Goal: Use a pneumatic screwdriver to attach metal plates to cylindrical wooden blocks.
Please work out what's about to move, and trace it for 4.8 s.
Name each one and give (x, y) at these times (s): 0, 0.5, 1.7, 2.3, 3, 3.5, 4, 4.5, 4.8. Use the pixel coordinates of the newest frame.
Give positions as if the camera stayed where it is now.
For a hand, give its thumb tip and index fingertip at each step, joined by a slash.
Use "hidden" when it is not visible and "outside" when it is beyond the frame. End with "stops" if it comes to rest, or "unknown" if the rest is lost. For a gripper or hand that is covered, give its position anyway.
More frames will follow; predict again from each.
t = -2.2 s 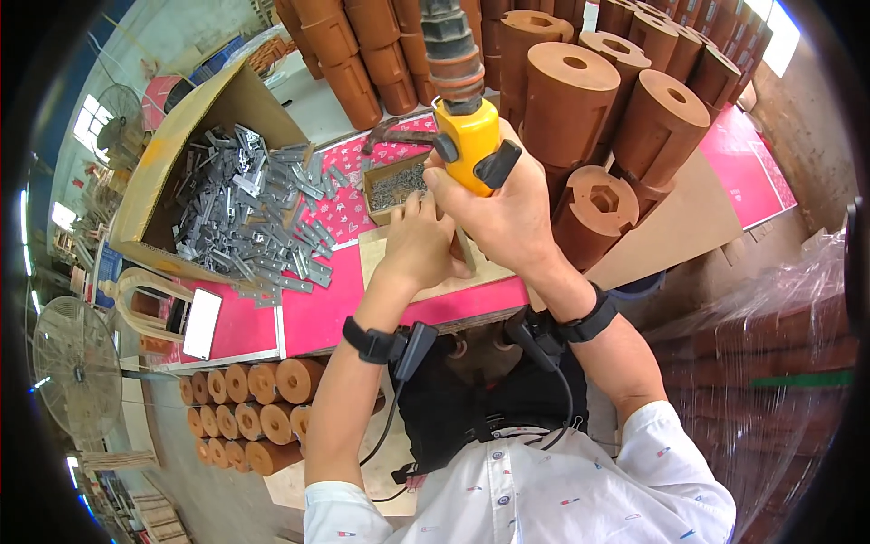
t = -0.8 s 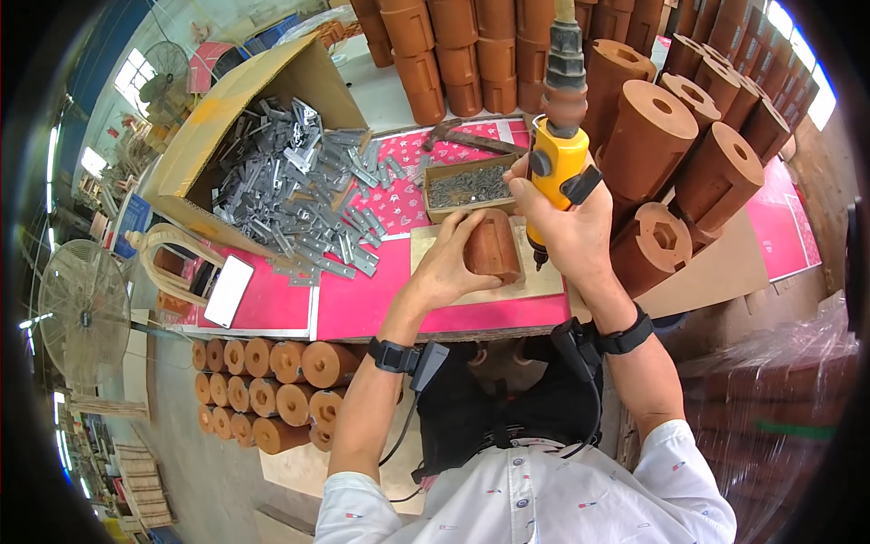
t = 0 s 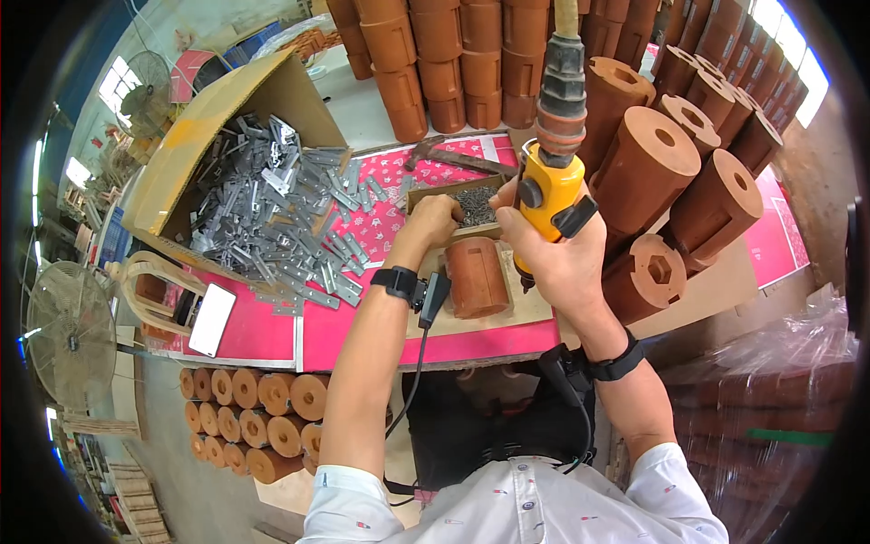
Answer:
silver metal plate: hidden hidden hidden hidden hidden (482, 299) (478, 279) stops
left hand: (454, 220)/(460, 215) (458, 206)/(453, 203) (483, 255)/(459, 229) (442, 239)/(422, 222) (374, 261)/(359, 230) (479, 314)/(474, 275) (475, 302)/(479, 255) (448, 218)/(451, 206) (454, 225)/(453, 221)
right hand: (498, 217)/(517, 173) (499, 218)/(515, 172) (516, 216)/(530, 184) (512, 225)/(526, 193) (505, 233)/(517, 187) (510, 236)/(523, 186) (500, 235)/(518, 184) (501, 225)/(515, 181) (499, 220)/(512, 176)

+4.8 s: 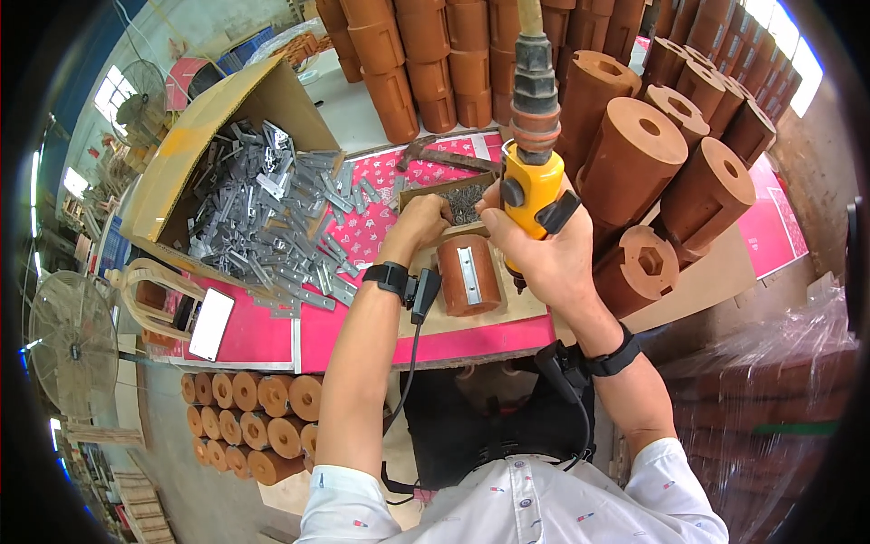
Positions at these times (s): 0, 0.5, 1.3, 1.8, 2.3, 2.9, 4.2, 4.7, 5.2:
yellow pneumatic screwdriver: (531, 185) (527, 182) (556, 176) (551, 170) (540, 162) (514, 155) (457, 139) (453, 143) (456, 155)
left hand: (447, 225)/(446, 221) (442, 219)/(443, 218) (442, 205)/(434, 203) (457, 258)/(453, 253) (464, 274)/(462, 268) (463, 286)/(459, 263) (457, 262)/(456, 239) (456, 261)/(455, 239) (475, 293)/(461, 242)
right hand: (484, 217)/(497, 173) (480, 215)/(495, 170) (516, 196)/(521, 171) (510, 192)/(513, 175) (496, 190)/(501, 151) (458, 189)/(473, 167) (421, 173)/(443, 127) (418, 178)/(444, 127) (420, 188)/(445, 135)

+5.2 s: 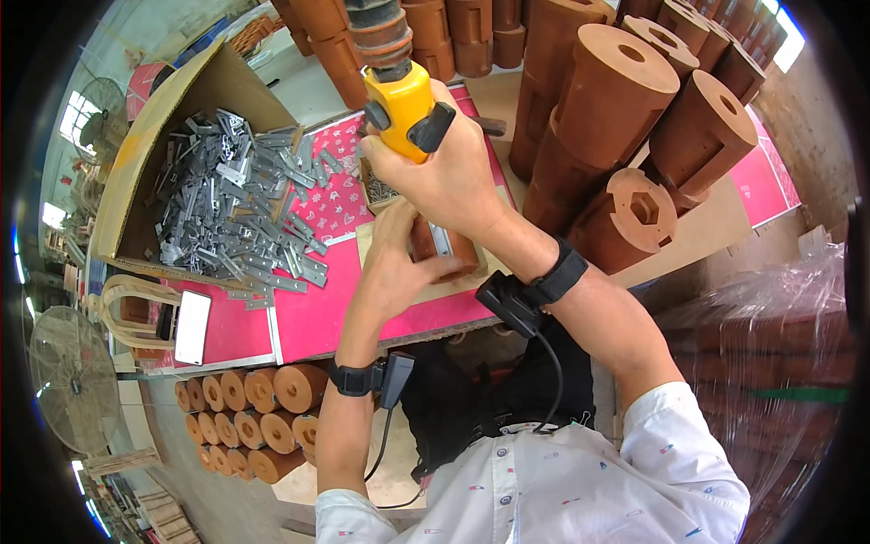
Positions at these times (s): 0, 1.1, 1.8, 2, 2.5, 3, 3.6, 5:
yellow pneumatic screwdriver: (402, 106) (415, 110) (489, 102) (484, 103) (489, 109) (487, 106) (488, 103) (435, 110)
small dark screw: hidden hidden hidden hidden hidden hidden (400, 175) (444, 248)
left hand: (449, 258)/(427, 204) (457, 272)/(417, 188) (410, 182)/(409, 176) (406, 178)/(402, 173) (400, 159)/(388, 159) (397, 171)/(389, 170) (396, 178)/(393, 170) (442, 258)/(435, 233)
right hand: (365, 149)/(389, 86) (373, 151)/(391, 94) (430, 141)/(446, 95) (423, 145)/(440, 98) (426, 150)/(444, 102) (430, 146)/(447, 102) (433, 139)/(450, 110) (377, 168)/(397, 119)

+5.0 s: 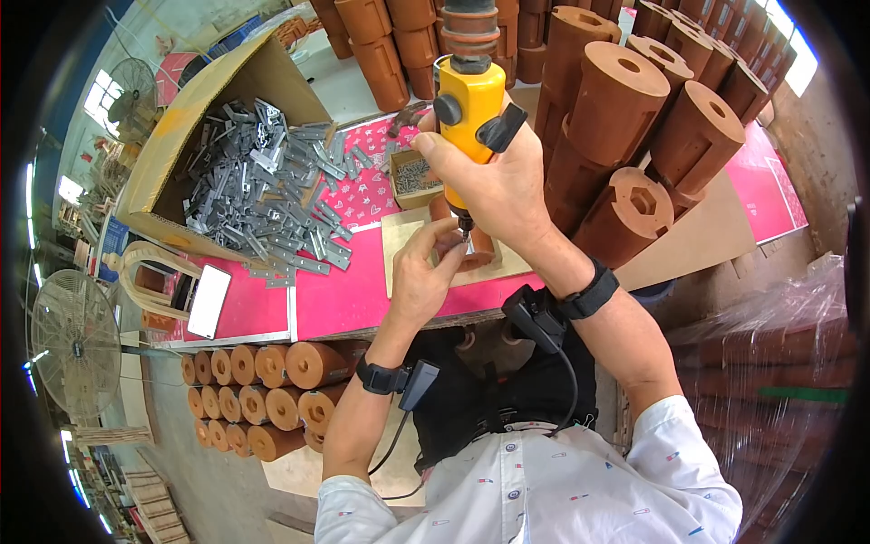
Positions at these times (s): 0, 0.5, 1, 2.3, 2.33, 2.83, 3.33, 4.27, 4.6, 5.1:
yellow pneumatic screwdriver: (469, 106) (459, 109) (453, 116) (478, 122) (479, 122) (467, 127) (473, 132) (480, 117) (483, 118) (502, 125)
left hand: (463, 247)/(458, 224) (458, 242)/(454, 224) (457, 243)/(452, 224) (464, 239)/(463, 222) (467, 239)/(464, 221) (480, 269)/(450, 191) (484, 268)/(444, 191) (471, 273)/(444, 191) (478, 266)/(450, 194) (478, 263)/(450, 192)
right hand: (419, 148)/(437, 112) (414, 148)/(435, 101) (414, 153)/(434, 107) (433, 149)/(443, 129) (434, 148)/(444, 128) (421, 163)/(430, 133) (420, 174)/(436, 128) (429, 153)/(441, 117) (428, 155)/(445, 120) (453, 150)/(462, 101)

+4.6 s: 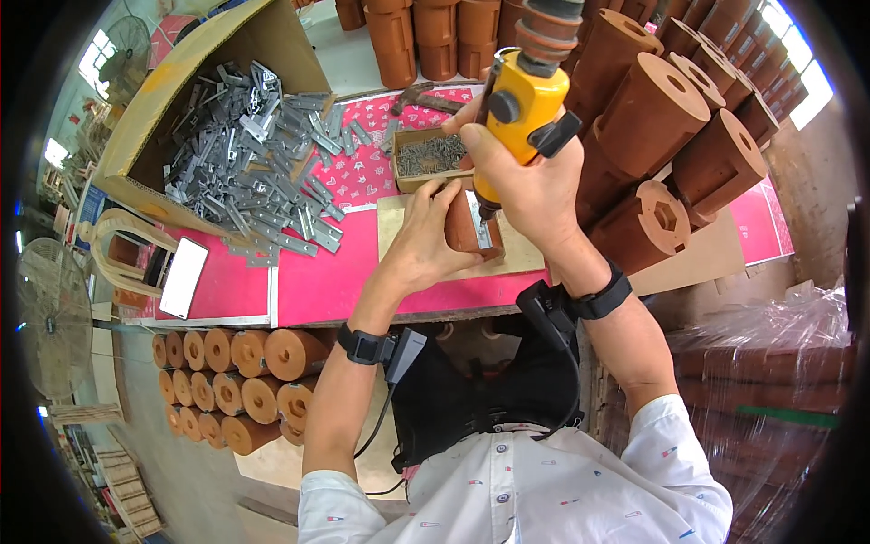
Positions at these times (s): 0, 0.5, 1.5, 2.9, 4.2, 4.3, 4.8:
yellow pneumatic screwdriver: (523, 106) (542, 117) (549, 110) (594, 183) (583, 154) (582, 149) (576, 156)
left hand: (479, 260)/(456, 181) (479, 256)/(456, 179) (480, 255)/(453, 178) (483, 262)/(458, 182) (495, 254)/(490, 183) (489, 252)/(484, 191) (452, 264)/(437, 183)
right hand: (458, 136)/(479, 102) (485, 135)/(501, 84) (482, 131)/(503, 100) (514, 185)/(560, 119) (534, 177)/(552, 124) (532, 182)/(551, 124) (530, 182)/(548, 131)

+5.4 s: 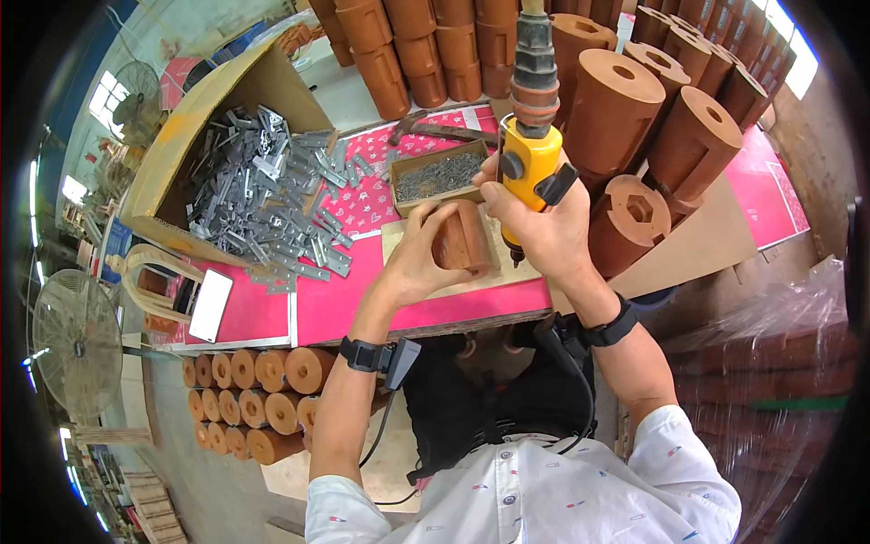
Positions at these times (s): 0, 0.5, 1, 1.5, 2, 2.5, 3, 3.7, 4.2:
yellow pneumatic screwdriver: (529, 160) (532, 168) (528, 169) (541, 167) (543, 168) (537, 178) (546, 167) (563, 201) (572, 206)
left hand: (471, 277)/(455, 202) (439, 221)/(422, 182) (428, 192)/(430, 189) (459, 271)/(450, 197) (475, 277)/(450, 196) (337, 224)/(305, 208) (319, 196)/(297, 186) (311, 185)/(283, 176) (253, 216)/(213, 228)
right hand: (486, 191)/(495, 149) (484, 194)/(498, 151) (479, 198)/(495, 142) (497, 196)/(507, 137) (498, 193)/(509, 156) (494, 202)/(506, 162) (502, 194)/(513, 138) (527, 222)/(552, 152) (537, 227)/(551, 162)

